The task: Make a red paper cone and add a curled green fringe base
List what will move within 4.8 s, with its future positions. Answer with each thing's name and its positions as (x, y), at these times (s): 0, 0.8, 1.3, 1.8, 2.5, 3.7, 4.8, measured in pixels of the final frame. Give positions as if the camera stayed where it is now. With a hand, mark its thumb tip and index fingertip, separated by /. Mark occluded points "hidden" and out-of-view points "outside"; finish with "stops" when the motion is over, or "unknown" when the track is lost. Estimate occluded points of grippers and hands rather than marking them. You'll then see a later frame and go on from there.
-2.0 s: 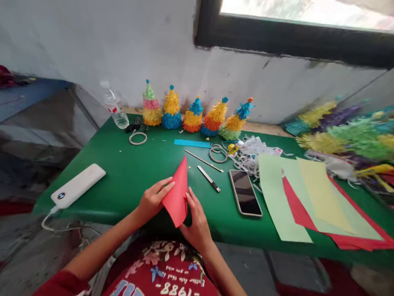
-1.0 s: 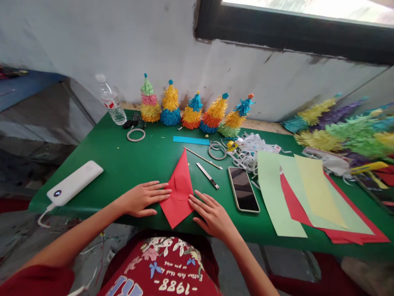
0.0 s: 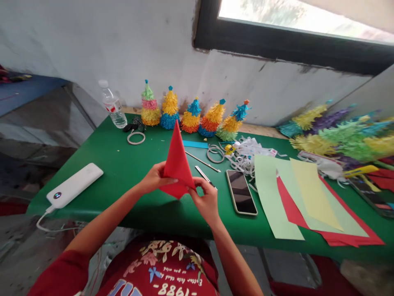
red paper cone: (177, 163) (179, 176) (180, 172) (177, 169) (177, 166) (181, 178) (181, 178)
silver utility knife: (204, 176) (204, 176) (204, 176) (204, 176) (205, 177) (197, 217) (192, 217)
left hand: (178, 180)/(179, 169) (167, 182)/(167, 181) (163, 178)/(160, 175) (177, 181)/(186, 178) (182, 188)/(190, 182) (184, 204)/(193, 201) (184, 204)/(195, 201)
right hand: (190, 186)/(188, 181) (187, 187)/(184, 189) (187, 184)/(190, 177) (186, 188)/(186, 179) (208, 185)/(207, 184) (205, 225)/(205, 238) (199, 224)/(199, 238)

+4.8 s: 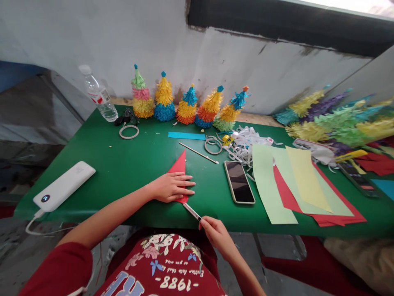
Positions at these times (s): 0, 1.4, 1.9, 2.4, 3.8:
silver utility knife: (193, 212) (180, 212) (177, 211) (175, 211) (160, 205)
left hand: (183, 198)/(195, 194) (180, 191)/(191, 192) (173, 189)/(185, 185) unknown
right hand: (200, 217)/(200, 230) (186, 216)/(185, 228) (183, 216)/(182, 227) (183, 217)/(182, 228) (167, 208)/(167, 219)

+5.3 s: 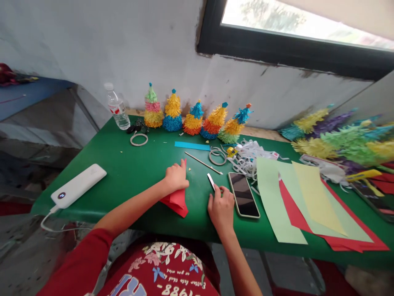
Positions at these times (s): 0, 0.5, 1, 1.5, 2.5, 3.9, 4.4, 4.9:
red paper cone: (177, 191) (163, 171) (167, 163) (169, 162) (170, 163) (179, 168) (179, 167) (177, 164)
red paper offcut: (179, 210) (163, 197) (208, 200) (220, 170) (229, 171) stops
left hand: (186, 181)/(182, 160) (174, 152)/(173, 154) (173, 149)/(166, 144) (178, 162)/(175, 152) (173, 152)/(171, 150) (180, 172)/(184, 170) (177, 171)/(182, 170) (176, 170)/(182, 168)
right hand: (213, 194)/(214, 186) (172, 203)/(166, 194) (226, 187)/(214, 175) (215, 172)/(221, 159) (176, 176)/(172, 178) (184, 173)/(180, 173) (185, 175)/(180, 173) (186, 169)/(181, 170)

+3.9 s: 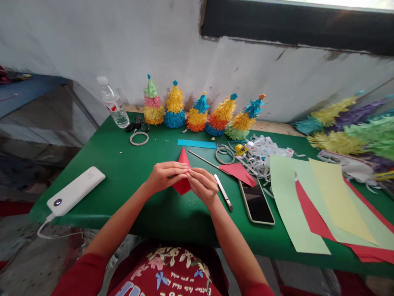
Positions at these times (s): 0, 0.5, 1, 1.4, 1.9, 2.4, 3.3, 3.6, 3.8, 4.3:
red paper cone: (182, 171) (183, 170) (181, 167) (184, 159) (188, 159) (187, 156) (187, 168) stops
left hand: (184, 176)/(189, 174) (181, 175)/(186, 174) (179, 173)/(186, 171) (177, 171)/(182, 170) (175, 166)/(179, 151) (185, 172)/(182, 151) (180, 175)/(187, 173) (180, 176)/(186, 177) (181, 176)/(183, 177) (178, 173)/(185, 170)
right hand: (188, 177)/(184, 178) (189, 179)/(183, 177) (190, 172)/(184, 173) (192, 172)/(186, 172) (186, 172)/(188, 164) (197, 170)/(190, 166) (194, 175)/(184, 176) (195, 174)/(187, 178) (192, 176)/(184, 179) (192, 179)/(187, 174)

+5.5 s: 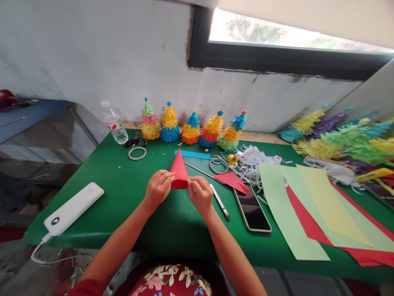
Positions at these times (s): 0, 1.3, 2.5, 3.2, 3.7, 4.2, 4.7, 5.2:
red paper cone: (179, 171) (179, 177) (177, 175) (181, 174) (167, 171) (169, 178) stops
left hand: (171, 179)/(177, 179) (176, 184)/(184, 178) (177, 185)/(183, 181) (178, 184)/(182, 181) (167, 165)/(168, 159) (172, 185)/(173, 166) (176, 156)/(179, 159) (179, 160)/(178, 164)
right hand: (189, 181)/(186, 186) (187, 184)/(182, 187) (184, 184)/(180, 182) (188, 182)/(183, 184) (185, 187)/(182, 191) (189, 187)/(183, 183) (189, 186)/(183, 181) (174, 199)/(176, 174)

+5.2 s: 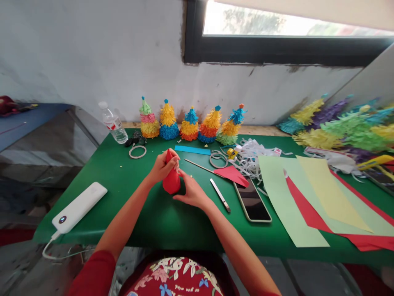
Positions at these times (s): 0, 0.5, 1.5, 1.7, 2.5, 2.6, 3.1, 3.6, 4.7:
red paper cone: (171, 174) (170, 174) (172, 169) (172, 170) (185, 166) (185, 165) (186, 164) (183, 166) (191, 166)
left hand: (178, 157)/(177, 160) (175, 157)/(172, 162) (148, 148)/(151, 155) (146, 149)/(151, 154) (190, 176)/(193, 170) (190, 176)/(194, 169) (191, 175)/(195, 174) (179, 168)/(184, 165) (181, 168)/(178, 175)
right hand: (176, 195)/(176, 171) (178, 195)/(179, 172) (189, 177)/(190, 177) (188, 176)/(188, 178) (193, 172)/(191, 175) (192, 172)/(190, 175) (193, 174)/(190, 175) (196, 178)/(190, 176) (198, 176)/(196, 184)

